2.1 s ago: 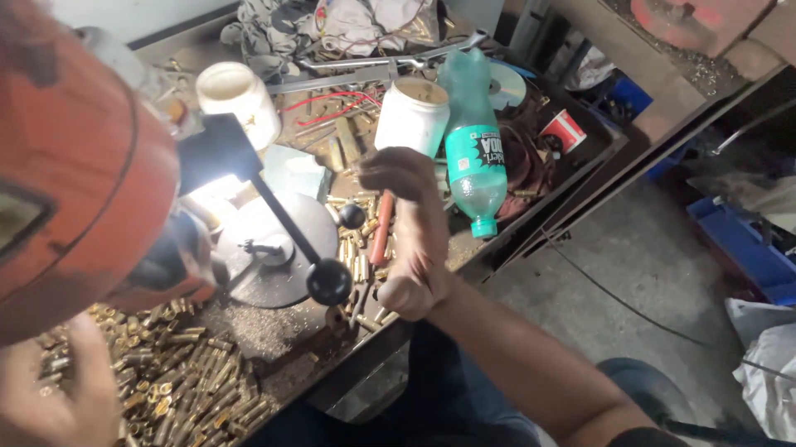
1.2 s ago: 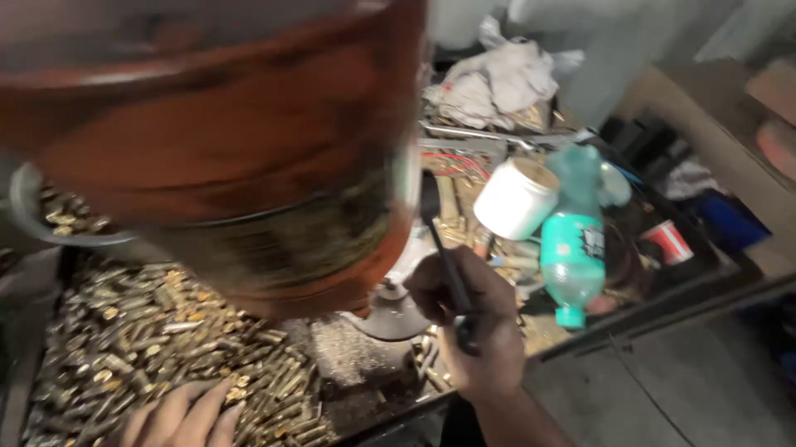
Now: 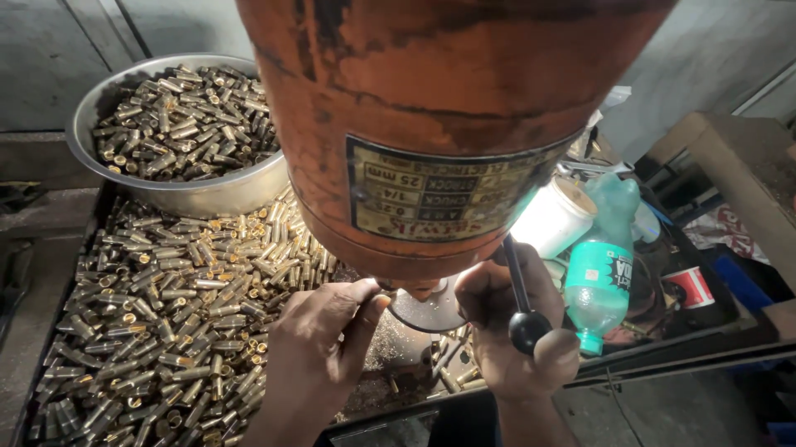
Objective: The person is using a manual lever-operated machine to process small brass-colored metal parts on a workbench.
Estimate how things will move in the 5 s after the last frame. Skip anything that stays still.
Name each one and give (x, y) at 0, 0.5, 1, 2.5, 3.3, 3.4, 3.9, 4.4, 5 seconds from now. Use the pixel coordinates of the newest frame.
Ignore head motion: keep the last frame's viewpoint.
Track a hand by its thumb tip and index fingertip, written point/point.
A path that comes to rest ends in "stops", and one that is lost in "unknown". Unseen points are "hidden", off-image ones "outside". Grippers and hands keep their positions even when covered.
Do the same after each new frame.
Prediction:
black ball-knob machine lever: (517, 286) (494, 277) (500, 264) (519, 270) stops
small pale tube with blue tip: (559, 272) (559, 272) (559, 272) (539, 269) (545, 264) (543, 263) (541, 264) (541, 265) (564, 263)
left hand: (379, 304)/(369, 286) (379, 303)/(369, 287) (381, 300)/(374, 279) (275, 340)/(266, 325) (275, 345)/(264, 329) stops
right hand: (576, 342)/(491, 246) (498, 293)/(485, 263) (513, 303)/(472, 259) (544, 266)/(552, 256) (531, 266)/(548, 242) (530, 268)/(550, 245) (529, 274)/(563, 243) (530, 276)/(566, 245) (570, 266)/(539, 250)

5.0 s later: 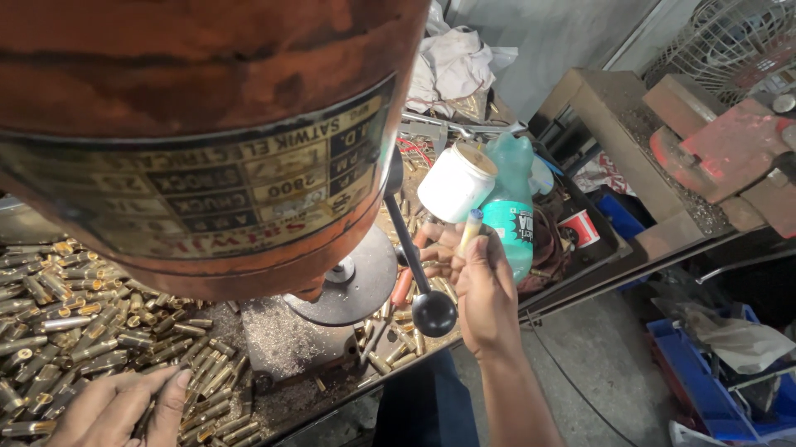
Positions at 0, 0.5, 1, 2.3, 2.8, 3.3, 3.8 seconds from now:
white plastic jar: (456, 181) (456, 181) (456, 181) (431, 189) (401, 198) (405, 204) (414, 198)
right hand: (477, 234)/(448, 223) (491, 232)/(480, 203) (485, 229)/(487, 201) (437, 218)/(443, 210) (411, 253)/(419, 221) (427, 248)/(425, 225) (430, 231)/(434, 203)

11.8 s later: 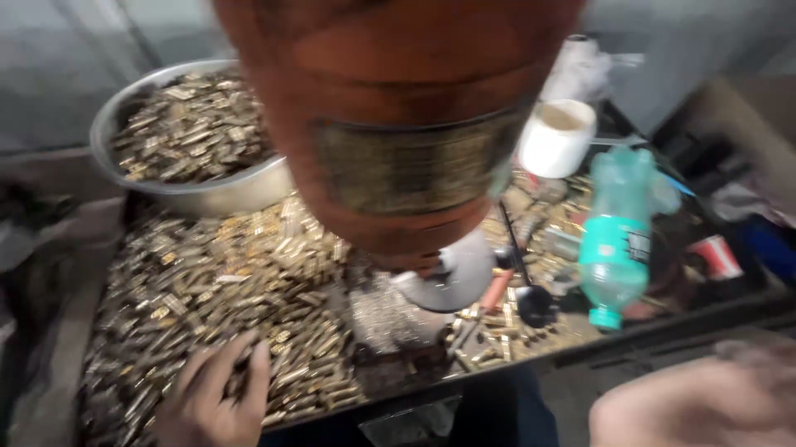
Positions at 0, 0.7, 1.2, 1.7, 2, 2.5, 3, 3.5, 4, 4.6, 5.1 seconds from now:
black ball-knob machine lever: (519, 261) (479, 261) (473, 263) (472, 265) (469, 266) (448, 268) (463, 269) (479, 264) (477, 261) (473, 261) (456, 263)
small brass part: hidden hidden (327, 293) (342, 293) (344, 291) (343, 295) (342, 295) hidden hidden hidden hidden
left hand: (263, 344)/(251, 334) (278, 273)/(285, 272) (319, 316)/(322, 299) (338, 303)/(332, 283) (341, 302)/(330, 285) (340, 303)/(331, 287) (339, 303)/(333, 287) (271, 338)/(266, 327) (280, 340)/(274, 325) (329, 305)/(327, 288) (338, 305)/(327, 288)
right hand: outside/(575, 435) (510, 346)/(426, 284) (525, 335)/(431, 263) (525, 335)/(435, 253) (482, 306)/(445, 230) (442, 291)/(441, 228) (472, 309)/(441, 238) (506, 326)/(427, 248) (504, 315)/(433, 249) (499, 314)/(433, 250) (449, 291)/(447, 241)

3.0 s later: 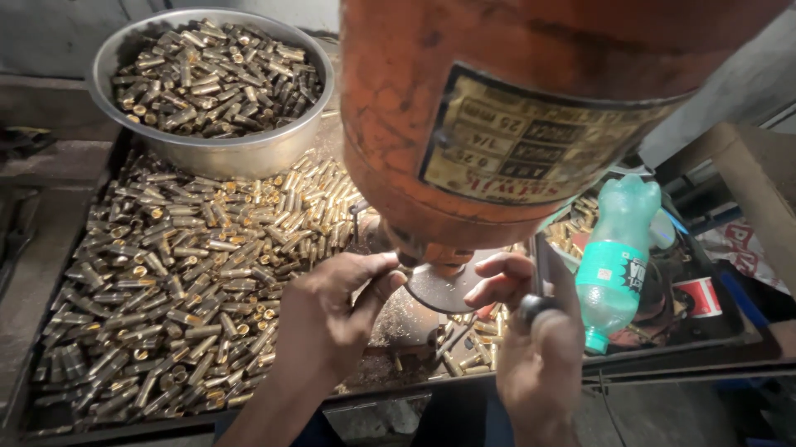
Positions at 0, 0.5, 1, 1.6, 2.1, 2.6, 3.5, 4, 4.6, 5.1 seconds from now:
black ball-knob machine lever: (537, 276) (559, 275) (553, 271) (550, 271) (529, 267) (515, 264) (553, 269) (550, 269) (551, 269) (527, 269)
left hand: (399, 277)/(394, 259) (311, 295)/(307, 282) (313, 299)/(309, 283) (390, 276)/(390, 258) (398, 278)/(389, 258) (398, 278)/(391, 261) (288, 278)/(291, 281) (332, 281)/(333, 252) (398, 276)/(394, 259) (401, 279)/(393, 260)
right hand: (564, 320)/(526, 238) (610, 347)/(506, 245) (603, 334)/(508, 247) (599, 332)/(509, 249) (539, 294)/(528, 243) (518, 292)/(522, 237) (597, 334)/(511, 247) (574, 319)/(512, 250) (616, 346)/(508, 249) (538, 309)/(524, 250)

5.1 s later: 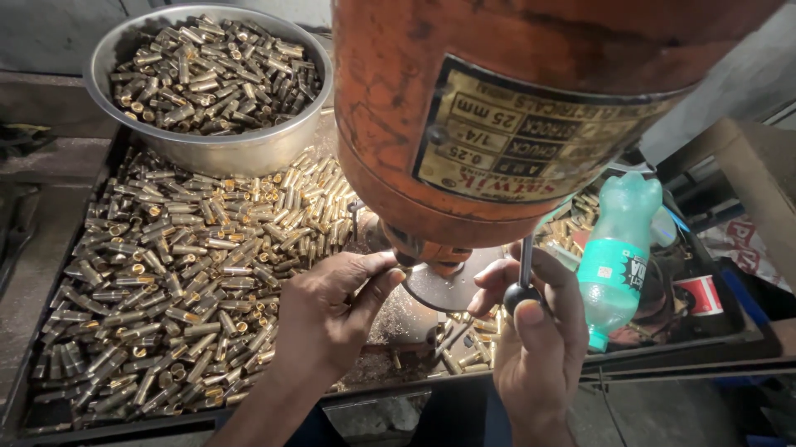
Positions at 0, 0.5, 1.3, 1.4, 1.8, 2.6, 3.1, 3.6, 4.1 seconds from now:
black ball-knob machine lever: (525, 268) (521, 265) (554, 267) (551, 266) (548, 268) (546, 266) (526, 267) (519, 259) (552, 265)
left hand: (399, 278)/(391, 259) (398, 277)/(393, 258) (294, 256)/(302, 263) (321, 289)/(326, 283) (294, 305)/(297, 310) (396, 272)/(388, 256) (401, 275)/(392, 259) stops
right hand: (535, 308)/(521, 249) (523, 296)/(515, 249) (595, 342)/(518, 245) (598, 346)/(514, 251) (593, 348)/(511, 247) (586, 330)/(510, 247) (538, 303)/(517, 245) (520, 292)/(514, 241) (578, 328)/(508, 248)

